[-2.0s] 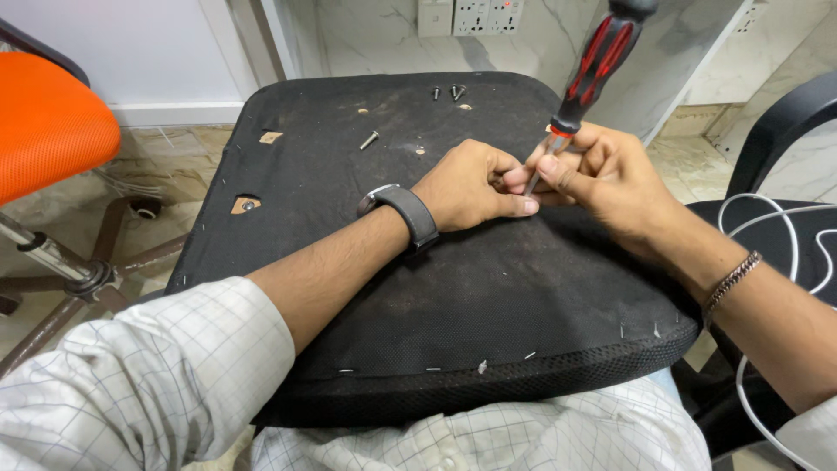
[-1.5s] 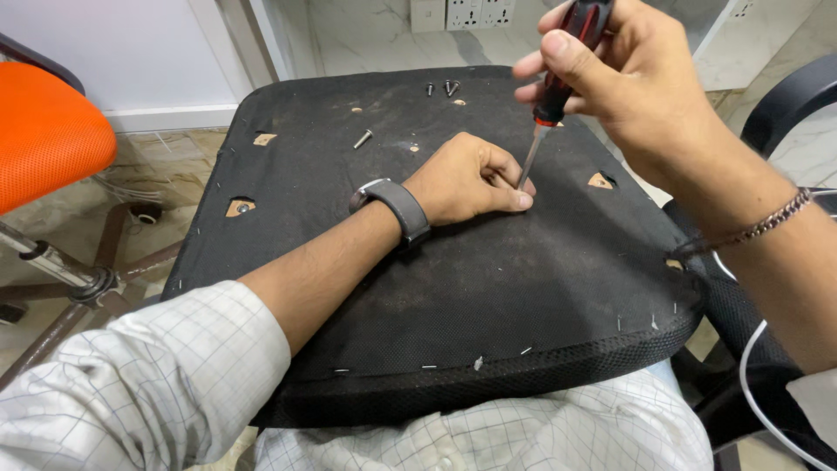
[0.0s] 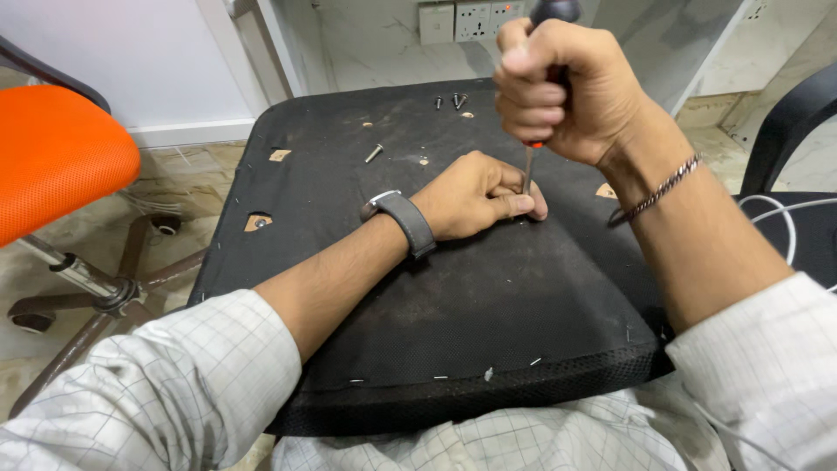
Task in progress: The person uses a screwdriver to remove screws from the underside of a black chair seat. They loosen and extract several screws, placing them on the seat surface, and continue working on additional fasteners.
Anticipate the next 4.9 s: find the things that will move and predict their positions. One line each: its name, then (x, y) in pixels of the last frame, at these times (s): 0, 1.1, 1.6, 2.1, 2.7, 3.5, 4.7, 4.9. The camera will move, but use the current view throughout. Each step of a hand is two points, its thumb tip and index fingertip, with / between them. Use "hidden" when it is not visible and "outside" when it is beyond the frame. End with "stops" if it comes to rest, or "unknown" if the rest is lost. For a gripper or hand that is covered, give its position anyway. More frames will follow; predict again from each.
red and black screwdriver: (543, 98) (542, 107) (560, 110) (576, 107) (541, 108) (557, 116) (575, 121) (561, 117)
left hand: (534, 203)/(543, 210) (530, 217)/(519, 207) (531, 218)/(519, 206) (532, 217)/(516, 207) (537, 221)/(507, 211) (538, 227)/(507, 215) (533, 226)/(521, 212) (527, 223)/(529, 212)
right hand: (509, 47)/(556, 75) (509, 62)/(523, 79) (522, 64)/(551, 86) (537, 51)/(588, 90) (505, 57)/(538, 88) (517, 46)/(556, 94) (553, 33)/(586, 97) (538, 42)/(545, 87)

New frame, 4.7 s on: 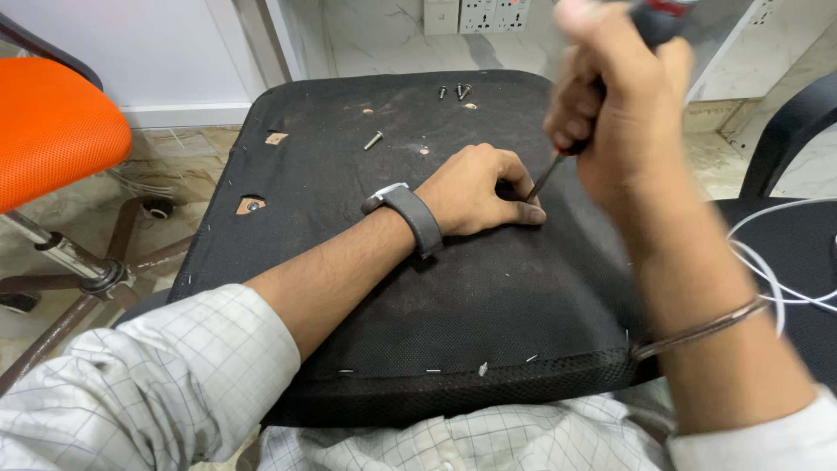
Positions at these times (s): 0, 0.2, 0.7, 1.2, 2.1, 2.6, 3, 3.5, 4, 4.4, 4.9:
red and black screwdriver: (591, 111) (576, 107) (529, 82) (595, 96) (575, 92) (573, 94) (552, 98) (549, 95) (547, 98) (548, 100) (564, 99)
left hand: (539, 219)/(527, 205) (533, 216)/(535, 205) (531, 213)/(522, 205) (532, 213)/(513, 202) (526, 212)/(505, 205) (525, 214)/(506, 204) (526, 216)/(502, 202) (514, 212)/(505, 201) (513, 212)/(487, 208) (512, 210)/(498, 207) (519, 210)/(501, 207)
right hand: (574, 17)/(603, 86) (557, 28)/(560, 75) (508, 112)/(537, 96) (542, 140)/(538, 139) (535, 164)/(529, 165) (543, 159)/(532, 161) (532, 169)/(530, 168) (523, 167)/(515, 171) (513, 165)/(522, 164) (522, 168)/(515, 167) (530, 139)/(544, 141)

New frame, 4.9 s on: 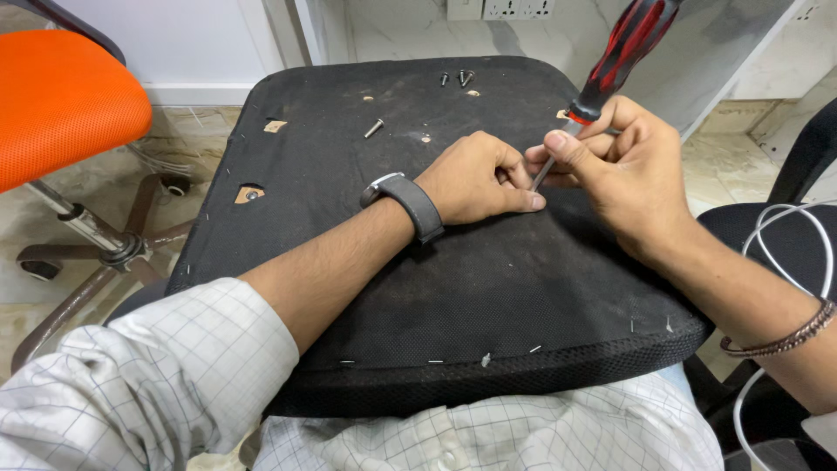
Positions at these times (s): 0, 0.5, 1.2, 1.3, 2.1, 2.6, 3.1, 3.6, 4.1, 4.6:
red and black screwdriver: (596, 92) (605, 88) (615, 78) (609, 77) (581, 93) (647, 96) (672, 94) (677, 94) (673, 98) (671, 100)
left hand: (539, 205)/(521, 201) (544, 204)/(526, 202) (550, 188)/(553, 195) (549, 189)/(549, 194) (546, 209)/(517, 199) (549, 200)/(528, 184) (541, 202)/(525, 190) (532, 211)/(517, 201) (549, 208)/(529, 196) (505, 146)/(480, 166)
right hand: (557, 132)/(571, 135) (584, 87)/(575, 91) outside/(624, 32) outside (554, 39)/(570, 72) (609, 85)/(594, 126) (644, 73)/(619, 116) (648, 74)/(624, 115) (644, 76)/(622, 122) (637, 82)/(624, 112)

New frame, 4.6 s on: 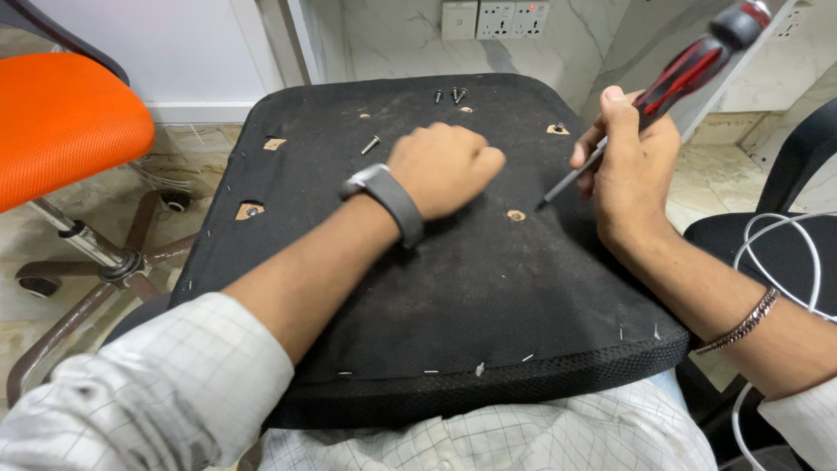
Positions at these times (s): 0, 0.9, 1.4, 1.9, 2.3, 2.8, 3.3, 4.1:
red and black screwdriver: (650, 107) (733, 100) (682, 197) (698, 207) (706, 253) (561, 312) (620, 211) (682, 160)
black chair seat: (428, 242) (428, 242) (461, 240) (456, 233) (446, 237) (409, 232) stops
left hand: (493, 155)/(470, 175) (458, 198)/(432, 202) (256, 205)/(231, 230) (259, 179)/(240, 172) (285, 147)/(272, 135) (293, 101)/(264, 94) (389, 162)/(342, 97) (498, 389)/(549, 295)
right hand: (616, 90)/(606, 120) (689, 90)/(699, 101) (645, 195)/(669, 204) (657, 210)/(683, 224) (668, 258)/(694, 259) (529, 323)/(566, 319) (568, 228)/(593, 236) (646, 168)/(654, 177)

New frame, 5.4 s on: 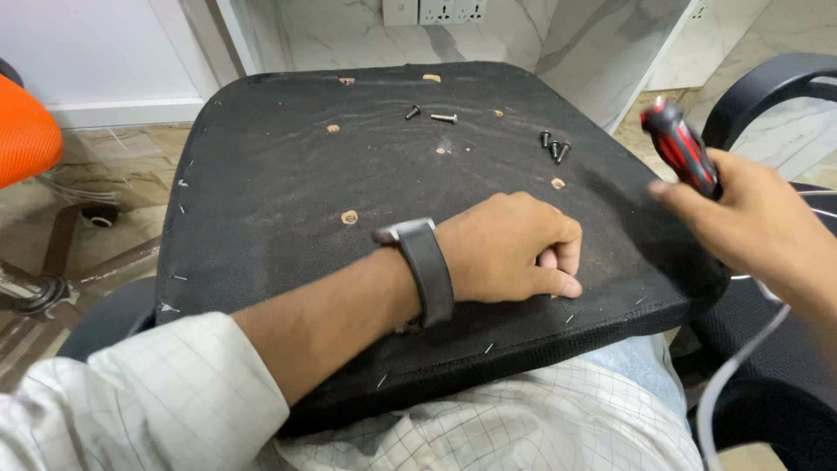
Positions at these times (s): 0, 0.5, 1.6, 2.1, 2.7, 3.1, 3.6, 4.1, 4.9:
red and black screwdriver: (700, 177) (691, 151) (554, 189) (560, 183) (578, 172) (578, 173) (592, 168) (608, 163) (605, 166)
left hand: (570, 292)/(553, 276) (577, 301)/(526, 279) (553, 285)/(552, 274) (572, 279)/(535, 277) (556, 287)/(526, 266) (556, 293)/(543, 266) (586, 291)/(540, 275) (566, 288)/(535, 269) (561, 284)/(536, 267)
right hand: (661, 199)/(693, 208) (650, 147)/(658, 156) (534, 208)/(540, 214) (534, 204)/(537, 200) (550, 186)/(563, 198) (549, 187)/(560, 196) (564, 179)/(573, 189) (581, 165)/(593, 184) (576, 166)/(589, 184)

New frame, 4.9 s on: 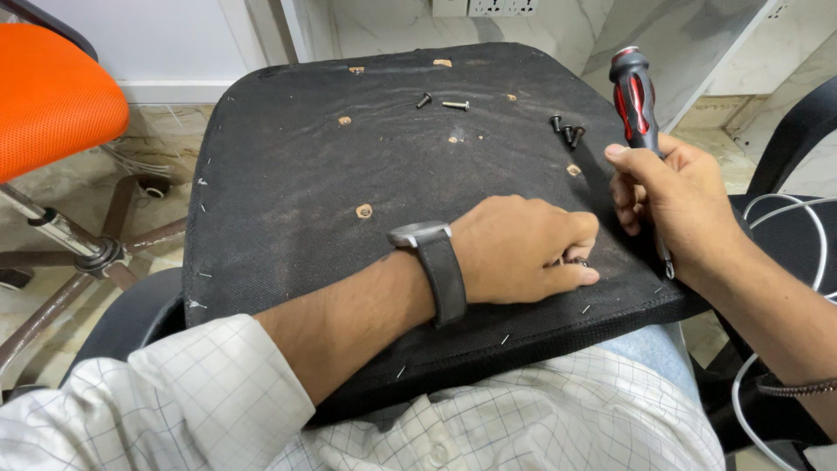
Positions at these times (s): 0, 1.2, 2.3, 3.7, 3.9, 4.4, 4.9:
red and black screwdriver: (646, 150) (580, 192) (579, 196) (601, 174) stops
left hand: (592, 277)/(565, 258) (614, 285)/(558, 265) (573, 278)/(581, 263) (608, 281)/(575, 266) (610, 294)/(537, 279) (591, 286)/(571, 253) (613, 297)/(528, 282)
right hand: (613, 151)/(627, 171) (560, 214)/(591, 216) (568, 215)/(584, 199) (572, 194)/(582, 201) (573, 196)/(579, 197) stops

